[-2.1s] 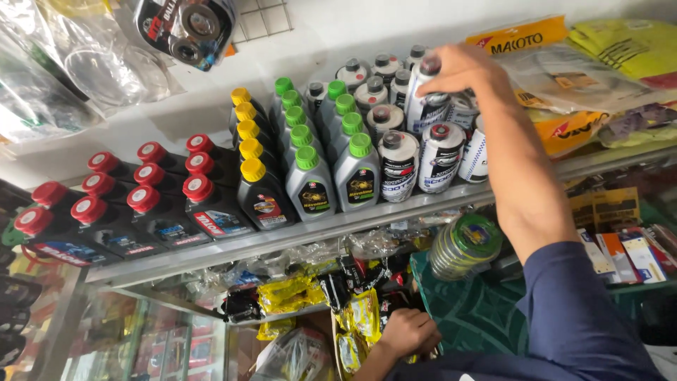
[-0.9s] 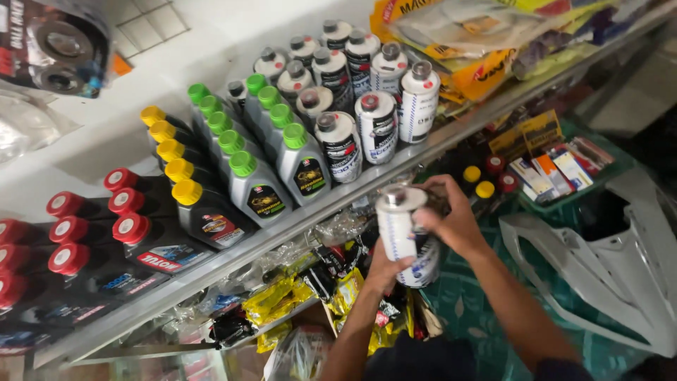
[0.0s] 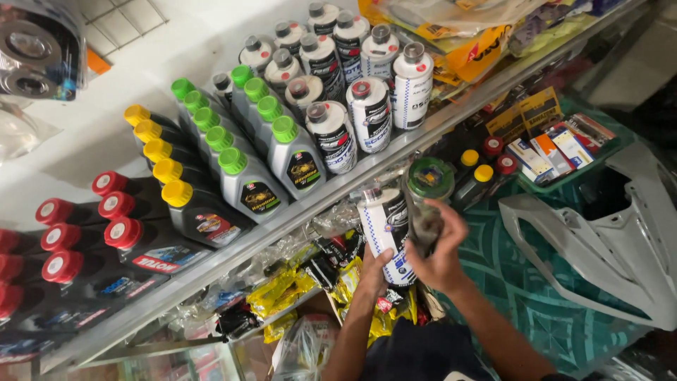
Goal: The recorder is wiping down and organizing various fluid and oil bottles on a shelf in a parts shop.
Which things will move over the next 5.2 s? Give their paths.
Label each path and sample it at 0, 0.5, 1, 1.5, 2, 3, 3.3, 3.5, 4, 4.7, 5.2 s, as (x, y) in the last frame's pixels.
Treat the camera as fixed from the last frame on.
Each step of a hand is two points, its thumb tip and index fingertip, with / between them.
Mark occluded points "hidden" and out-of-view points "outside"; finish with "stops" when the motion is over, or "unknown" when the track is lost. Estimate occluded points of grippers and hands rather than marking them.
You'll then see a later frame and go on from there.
white scooter oil can with red cap: (388, 236) (377, 240) (386, 229) (386, 230) (386, 235) (386, 226) (394, 234) (385, 233) (390, 243) (404, 244) (404, 247)
dark grey-brown rag: (425, 228) (461, 226) (431, 230) (394, 236) (403, 237) (422, 255) (404, 182) (409, 265) (411, 234) (413, 188) hidden
left hand: (390, 251)/(385, 229) (377, 255)/(371, 232) (391, 245)/(389, 231) (373, 238)/(390, 227) (371, 239)/(393, 226) (383, 235)/(371, 210) (385, 243)/(385, 219) (374, 241)/(380, 221) (377, 251)/(387, 226) (399, 246)/(383, 223) (384, 252)/(397, 229)
right hand: (411, 241)/(440, 213) (476, 211)/(465, 206) (400, 251)/(417, 219) (388, 287)/(391, 241) (393, 288)/(400, 238) (405, 300)/(414, 251) (402, 255)/(404, 197) (400, 310)/(402, 264) (399, 302)/(422, 240) (412, 255)/(414, 199) (413, 265)/(422, 204)

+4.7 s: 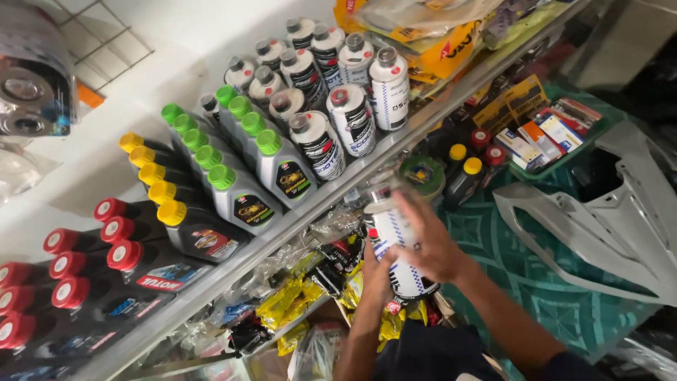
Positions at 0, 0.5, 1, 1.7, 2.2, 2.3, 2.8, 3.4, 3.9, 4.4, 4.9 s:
white scooter oil can with red cap: (400, 246) (400, 248) (395, 245) (384, 236) (389, 259) (375, 253) (396, 252) (382, 245) (379, 246) (379, 248) (373, 254)
dark grey-brown rag: (401, 188) hidden hidden (398, 225) (391, 203) (393, 237) (407, 262) (419, 284) (413, 251) (396, 260) (392, 250)
left hand: (394, 247)/(379, 226) (381, 253)/(394, 232) (374, 254)/(395, 226) (386, 247)/(375, 224) (374, 270)/(389, 234) (365, 266)/(378, 232) (399, 282)/(383, 220) (406, 269)/(360, 224) (399, 272)/(356, 227) (388, 265)/(352, 234) (396, 271)/(351, 236)
right hand: (403, 252)/(403, 199) (406, 263)/(412, 204) (390, 302)/(428, 247) (397, 293)/(394, 237) (406, 279)/(402, 212) (401, 308)/(396, 249) (428, 255)/(396, 252) (426, 258)/(413, 256) (391, 264)/(397, 218) (377, 272)/(387, 248) (385, 291)/(384, 259)

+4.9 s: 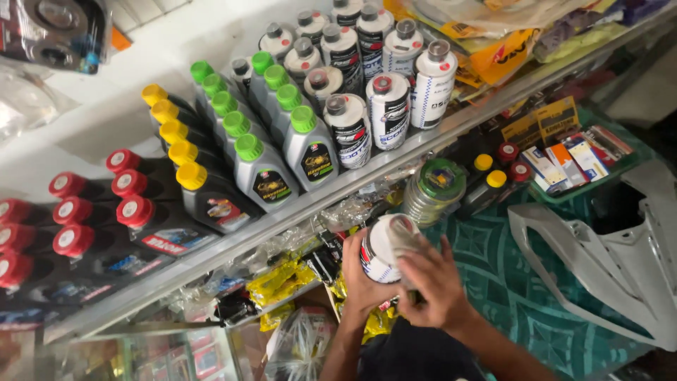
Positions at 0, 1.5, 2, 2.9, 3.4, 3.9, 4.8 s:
white scooter oil can with red cap: (385, 250) (389, 263) (391, 219) (427, 30) outside (367, 14) (360, 68)
dark grey-brown rag: (408, 249) (402, 234) (446, 220) hidden hidden hidden hidden
left hand: (407, 270)/(365, 229) (401, 291)/(375, 234) (405, 253)/(369, 199) (412, 118)/(381, 1) (378, 36)/outside (380, 54)/outside (337, 67)/(340, 36)
right hand: (396, 289)/(400, 258) (397, 252)/(392, 248) (439, 225)/(441, 193) (424, 95)/(429, 1) (362, 29)/outside (367, 41)/outside (366, 83)/(360, 56)

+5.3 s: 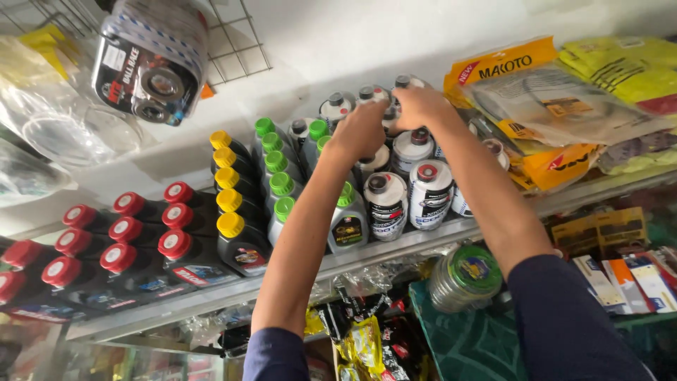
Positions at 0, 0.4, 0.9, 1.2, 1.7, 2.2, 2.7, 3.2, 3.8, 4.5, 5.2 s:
white scooter oil can with grey cap: (390, 119) (386, 118) (387, 105) (392, 55) (435, 269) (397, 341) (404, 341) (406, 340) (388, 345) (396, 344) (406, 347)
dark grey-brown rag: hidden hidden hidden hidden hidden hidden (515, 340) (448, 318) (508, 338) (489, 324) (480, 326)
left hand: (374, 125)/(386, 103) (361, 136)/(373, 114) (333, 122)/(320, 107) (348, 142)/(297, 105) (432, 334)/(431, 218) outside/(407, 322) outside/(407, 318) (413, 371)/(407, 312) (395, 374)/(394, 323) (401, 373)/(401, 327) (410, 375)/(408, 322)
right hand: (391, 128)/(397, 94) (383, 136)/(402, 113) (378, 113)/(398, 81) (388, 73)/(407, 18) (425, 304)/(434, 228) (558, 238)/(570, 246) (499, 354)/(500, 343) (459, 314)/(462, 289) (505, 310)/(486, 286) (496, 312)/(489, 298) (473, 319)/(473, 310)

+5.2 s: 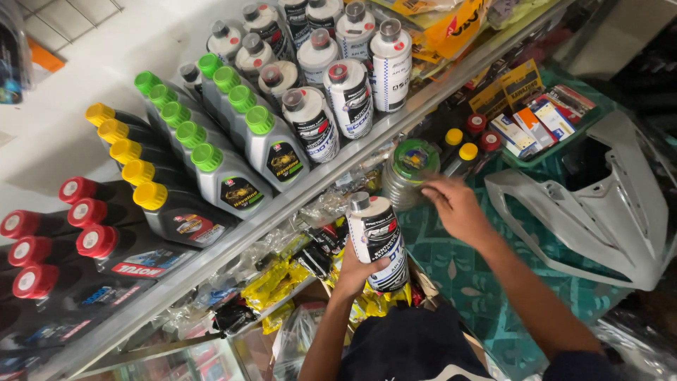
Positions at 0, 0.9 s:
dark grey-brown rag: (434, 196) (433, 234)
right hand: (426, 192)/(424, 185) (436, 212)/(442, 213)

